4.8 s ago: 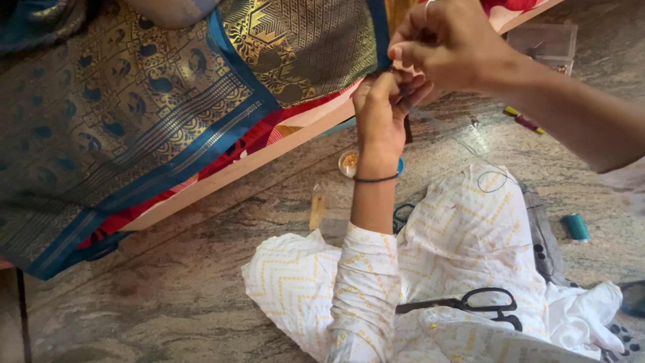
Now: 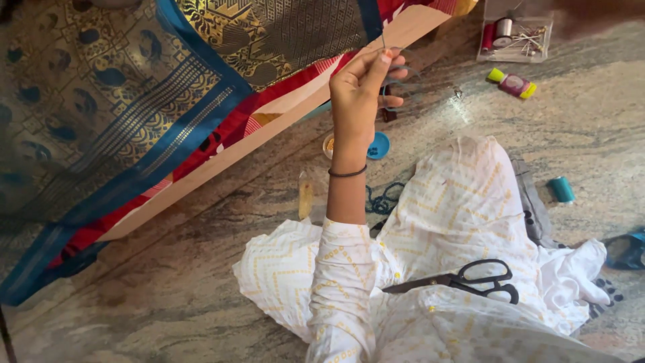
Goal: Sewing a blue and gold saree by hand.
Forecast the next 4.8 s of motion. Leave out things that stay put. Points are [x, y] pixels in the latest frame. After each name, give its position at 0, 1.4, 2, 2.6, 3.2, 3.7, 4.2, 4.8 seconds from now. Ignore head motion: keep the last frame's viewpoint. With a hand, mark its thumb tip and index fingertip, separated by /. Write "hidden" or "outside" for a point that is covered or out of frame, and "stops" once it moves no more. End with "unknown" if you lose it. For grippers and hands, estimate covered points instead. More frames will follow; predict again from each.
dark maroon beaded tassel: [388, 105] [383, 105] hidden hidden hidden hidden hidden [373, 106]
needle with teal thread: [384, 38] [397, 10] [378, 18] [381, 21] [377, 22] [378, 22] [380, 21] [385, 7]
left hand: [382, 55]/[394, 48] [379, 53]/[394, 51] [379, 53]/[371, 28] [386, 65]/[368, 39] [383, 66]/[371, 41] [382, 65]/[369, 35] [385, 67]/[374, 34] [371, 58]/[358, 27]

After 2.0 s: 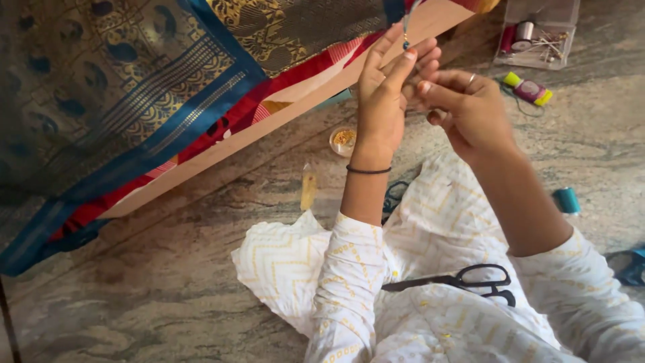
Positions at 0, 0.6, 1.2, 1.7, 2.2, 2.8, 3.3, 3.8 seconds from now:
left hand: [408, 52]/[401, 25] [413, 64]/[396, 37] [410, 65]/[399, 39] [409, 64]/[397, 33] [412, 66]/[403, 32] [398, 56]/[387, 23] [383, 55]/[383, 43] [369, 54]/[370, 43]
right hand: [427, 85]/[427, 82] [423, 98]/[426, 97] [423, 101]/[434, 93] [427, 86]/[434, 81] [412, 91]/[416, 85] [428, 49]/[420, 46] [412, 60]/[402, 61] [398, 81]/[394, 74]

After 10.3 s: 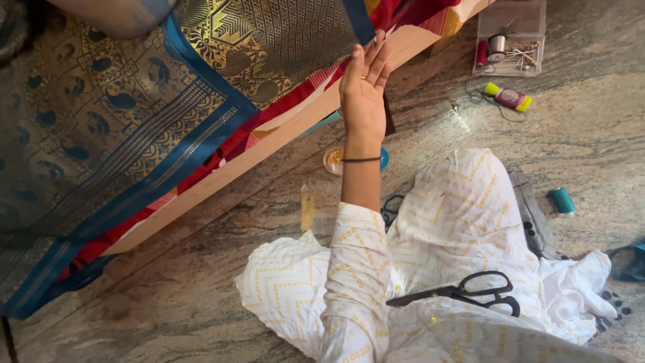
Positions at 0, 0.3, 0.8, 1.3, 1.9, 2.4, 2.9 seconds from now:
blue and gold saree: [156, 116] [150, 119] [143, 122] [153, 122] [165, 120] stops
needle with teal thread: hidden hidden [427, 95] [444, 128] [430, 113] [426, 118] [425, 120]
left hand: [357, 53]/[373, 39] [360, 52]/[371, 48] [357, 50]/[368, 43] [348, 57]/[370, 52] [381, 70]/[382, 63] [382, 73]/[384, 64] [380, 67]/[386, 61]

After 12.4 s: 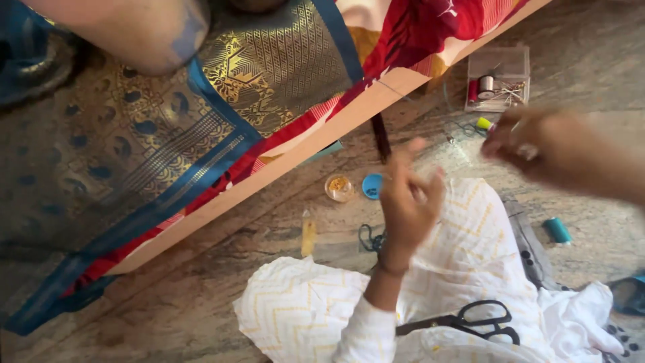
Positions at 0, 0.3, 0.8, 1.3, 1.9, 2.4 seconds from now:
needle with teal thread: [459, 131] [459, 165] [497, 162] [482, 180] [466, 199] [461, 169]
left hand: [437, 169]/[421, 142] [396, 186]/[398, 178] [480, 207]/[467, 191] [324, 193]/[317, 192] [413, 222]/[415, 224] [335, 193]/[334, 198]
right hand: [492, 158]/[485, 154] [494, 181]/[483, 175] [478, 210]/[467, 203] [566, 194]/[550, 193] [531, 193]/[523, 192] [604, 151]/[597, 152]

